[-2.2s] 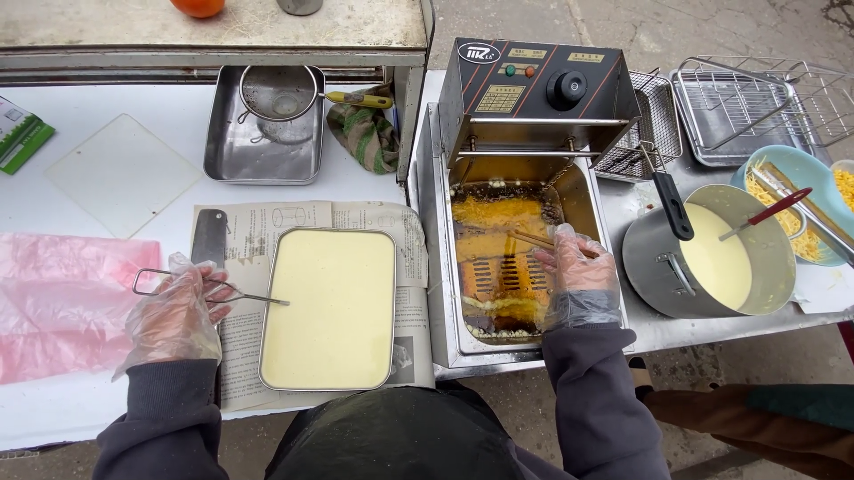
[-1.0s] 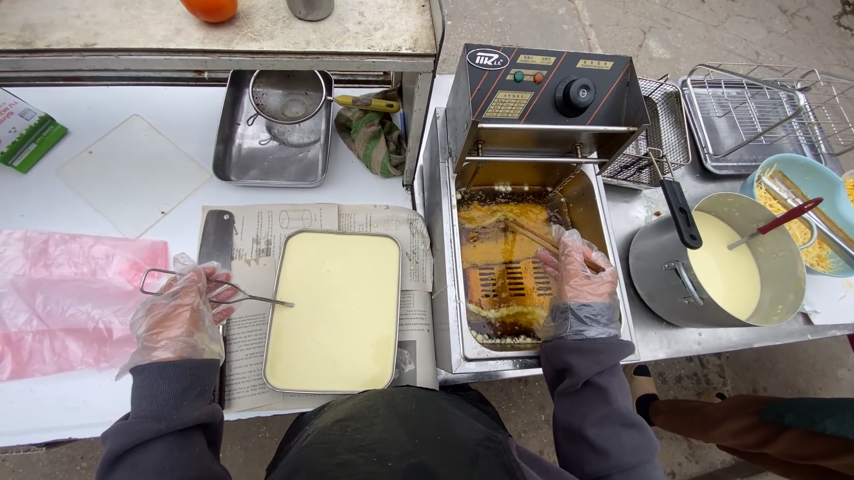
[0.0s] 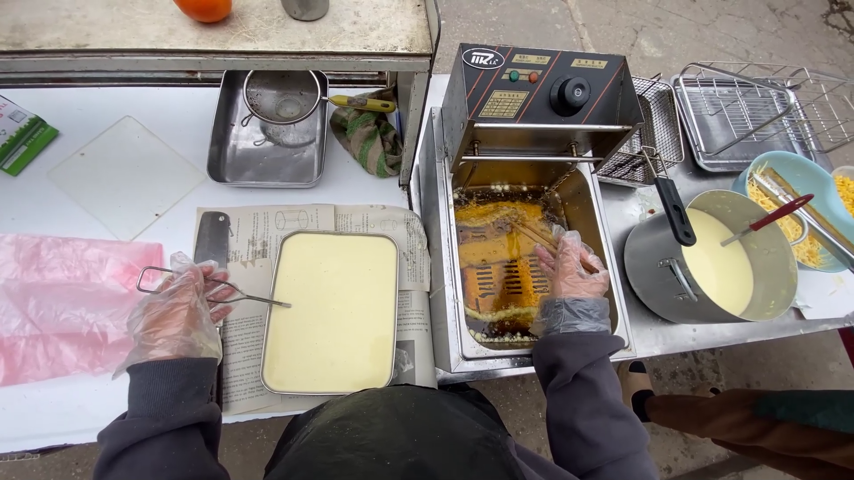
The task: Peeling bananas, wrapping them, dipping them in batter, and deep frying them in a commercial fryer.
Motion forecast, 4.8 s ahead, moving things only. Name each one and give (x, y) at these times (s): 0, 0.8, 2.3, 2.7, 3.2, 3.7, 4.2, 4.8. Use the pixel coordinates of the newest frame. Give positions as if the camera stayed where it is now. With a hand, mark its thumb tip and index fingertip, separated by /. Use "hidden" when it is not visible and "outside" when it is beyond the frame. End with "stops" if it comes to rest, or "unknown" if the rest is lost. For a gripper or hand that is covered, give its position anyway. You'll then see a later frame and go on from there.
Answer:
wooden chopsticks: (544, 240) (551, 238) (526, 238) (526, 246) (556, 220) (572, 240) (595, 277) (586, 290)
wire dipping rack with handle: (248, 297) (248, 297) (248, 298) (247, 297) (253, 295) (251, 295) (263, 288) (264, 282)
left hand: (205, 266)/(213, 268) (206, 264)/(211, 268) (202, 268)/(213, 269) (201, 270)/(212, 271) (198, 268)/(221, 264) (209, 268)/(220, 262) (214, 247)/(226, 253) (208, 233)/(215, 241)
right hand: (570, 234)/(571, 242) (576, 242)/(579, 243) (536, 227)/(541, 228) (549, 240)/(545, 241) (580, 209)/(579, 215) (593, 235)/(589, 230) (628, 279)/(614, 273) (620, 295)/(607, 291)

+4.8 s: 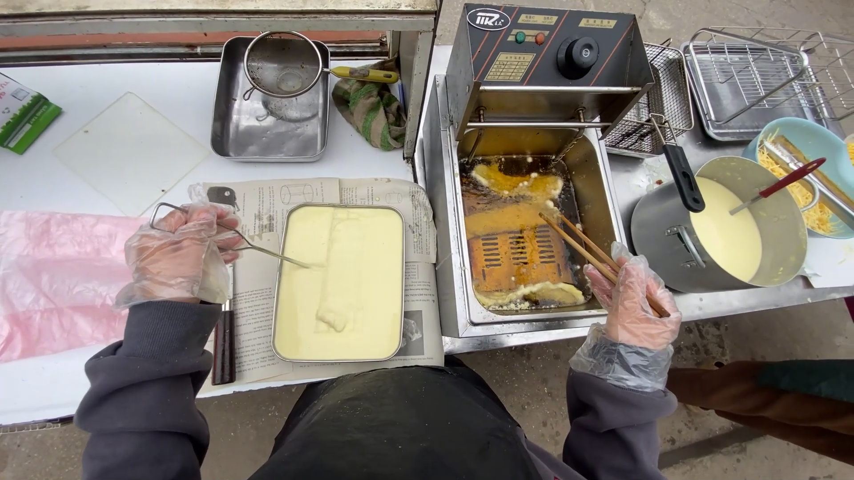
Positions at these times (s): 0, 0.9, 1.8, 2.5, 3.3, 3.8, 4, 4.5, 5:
wooden chopsticks: (598, 260) (599, 262) (579, 275) (579, 254) (587, 240) (628, 270) (592, 289) (548, 286) (573, 285)
wire dipping rack with handle: (276, 256) (280, 259) (289, 243) (279, 248) (282, 252) stops
battered banana slice: (340, 273) (330, 276) (335, 261) (326, 264) stops
battered banana slice: (530, 295) (530, 295) (530, 295) (530, 295) (530, 295) (530, 295) (553, 289) (530, 291) (544, 289)
left hand: (220, 207)/(228, 216) (233, 191)/(214, 212) (193, 206)/(165, 202) (206, 188)/(189, 209) (191, 206)/(168, 211) (174, 204)/(166, 212) (187, 201)/(164, 212) (175, 205)/(164, 214) (177, 202)/(160, 215)
right hand: (633, 264)/(619, 260) (638, 265)/(620, 265) (600, 263)/(601, 268) (609, 237)/(592, 250) (611, 227)/(606, 235) (648, 258)/(636, 250) (612, 275)/(602, 268) (555, 277)/(548, 273) (594, 274)/(579, 263)

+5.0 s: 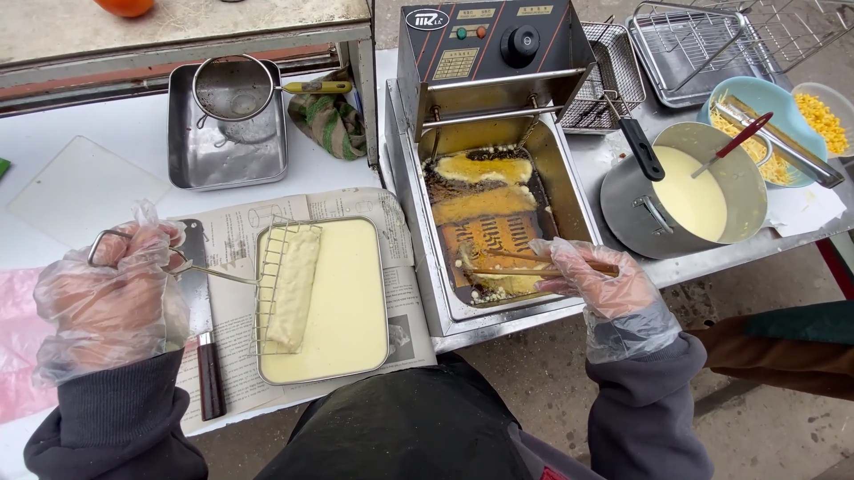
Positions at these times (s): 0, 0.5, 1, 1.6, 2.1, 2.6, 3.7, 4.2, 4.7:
wooden chopsticks: (536, 269) (512, 263) (527, 254) (571, 268) (588, 258) (531, 230) (557, 236) (601, 264) (635, 314)
wire dipping rack with handle: (247, 281) (249, 281) (246, 284) (250, 287) (248, 284) (250, 281) (251, 282) (287, 236) (494, 194)
battered banana slice: (294, 287) (294, 287) (291, 288) (294, 292) (294, 288) (293, 288) (299, 289) (347, 246) (496, 214)
battered banana slice: (504, 279) (488, 261) (486, 263) (503, 249) (503, 236) (507, 245) stops
left hand: (124, 246)/(107, 261) (152, 241)/(120, 261) (112, 254)/(105, 270) (123, 257)/(122, 265) (101, 255)/(103, 266) (165, 237)/(149, 248) (159, 232)/(154, 246) (114, 128)/(137, 144) (559, 86)/(562, 84)
right hand: (554, 256)/(540, 247) (530, 254)/(512, 250) (575, 247)/(544, 235) (589, 252)/(591, 258) (602, 249)/(608, 247) (552, 227)/(543, 215) (585, 238)/(572, 229) (637, 270)/(614, 260) (675, 330)/(657, 315)

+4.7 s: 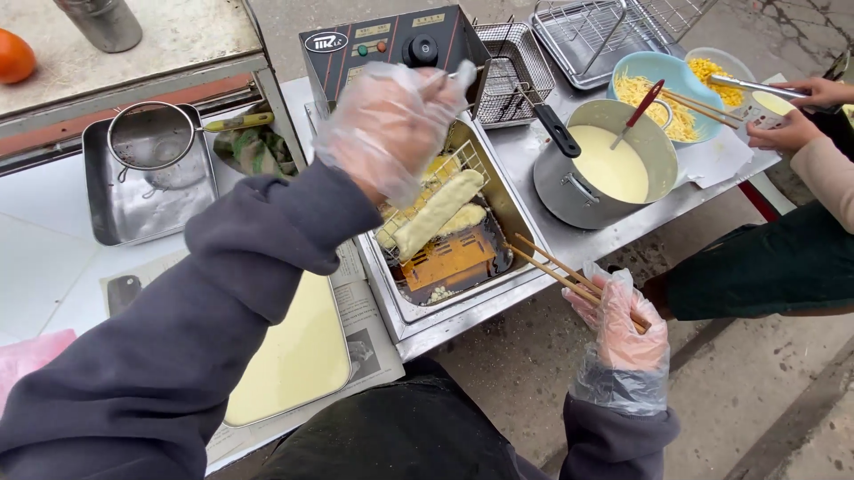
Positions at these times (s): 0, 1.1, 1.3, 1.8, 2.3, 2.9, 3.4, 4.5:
wooden chopsticks: (576, 281) (605, 305) (600, 303) (586, 287) (421, 203) (218, 217) (157, 215) (157, 215)
wire dipping rack with handle: (424, 193) (466, 279) (467, 263) (315, 237) (216, 357) (197, 355) stops
battered banana slice: (438, 213) (454, 265) (451, 273) (451, 273) (451, 273) hidden hidden hidden
pink plastic bag: (32, 363) (32, 363) (32, 363) (32, 363) (32, 363) outside outside outside
left hand: (441, 82)/(445, 80) (571, 407)/(552, 391) (574, 388)/(600, 380) (119, 244)/(110, 219) (53, 371)/(72, 335) outside outside outside
right hand: (610, 288)/(595, 278) (640, 315)/(615, 311) (641, 312)/(614, 307) (635, 289)/(611, 290) (490, 177)/(476, 198) (290, 243)/(240, 212) (84, 478)/(84, 457) (71, 451)/(94, 458)

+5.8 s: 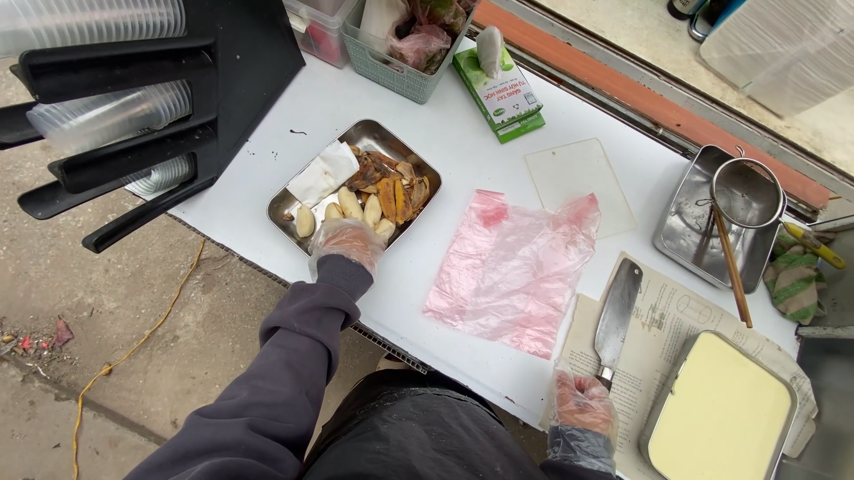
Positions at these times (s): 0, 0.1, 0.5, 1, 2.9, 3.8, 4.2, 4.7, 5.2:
pink plastic bag: (511, 273) (511, 273) (511, 273) (511, 273) (524, 289) (517, 292) (518, 284) (508, 284) (515, 287)
peeled banana: (372, 211) (372, 211) (391, 217) (419, 228) (494, 322) (494, 320) (500, 302) (496, 303) (508, 307)
left hand: (307, 209)/(334, 196) (308, 206)/(336, 209) (384, 204)/(372, 188) (436, 227)/(401, 249) (449, 287)/(434, 280) (462, 316)/(469, 299) (475, 271)/(459, 262) (478, 267)/(461, 254) (547, 166)/(532, 164)
right hand: (560, 368)/(564, 388) (558, 364)/(563, 386) (561, 375)/(565, 391) (550, 361)/(552, 373) (546, 343)/(555, 351) (515, 347)/(546, 346) (536, 334)/(549, 342) (540, 290)/(543, 290) (594, 208)/(604, 235)

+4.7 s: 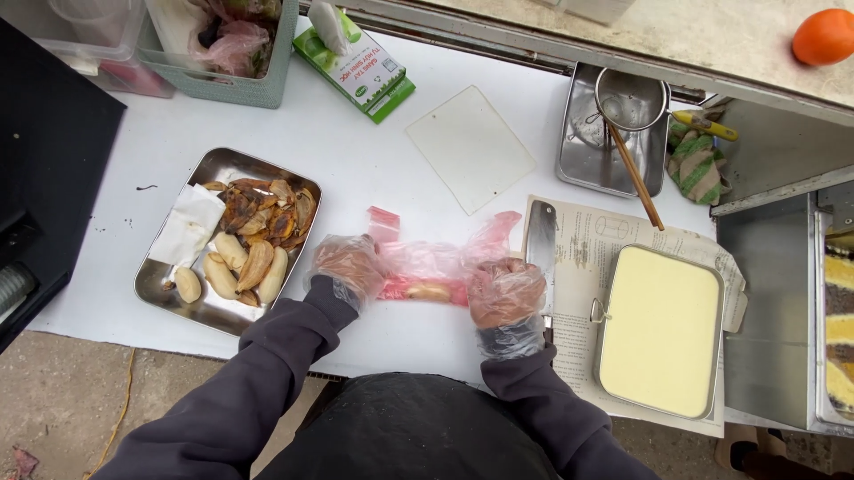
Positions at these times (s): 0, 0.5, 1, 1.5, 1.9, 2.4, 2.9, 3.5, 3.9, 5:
clear square plastic plate: (470, 148) (477, 147) (439, 232) (447, 287) (447, 285) (443, 281) (444, 271) (444, 266) (450, 268) (440, 273)
left hand: (390, 267)/(373, 257) (436, 131)/(422, 133) (350, 288)/(369, 261) (414, 260)/(391, 239) (427, 250)/(423, 223) (427, 248)/(419, 217) (429, 246)/(419, 215) (437, 247)/(430, 209) (454, 238)/(443, 198) (450, 255)/(438, 220)
right hand: (472, 257)/(475, 255) (482, 169)/(506, 189) (493, 256)/(495, 258) (474, 267)/(501, 248) (464, 269)/(487, 234) (462, 266)/(482, 238) (458, 251)/(475, 221) (436, 249)/(453, 224) (445, 258)/(455, 226) (438, 268)/(453, 233)

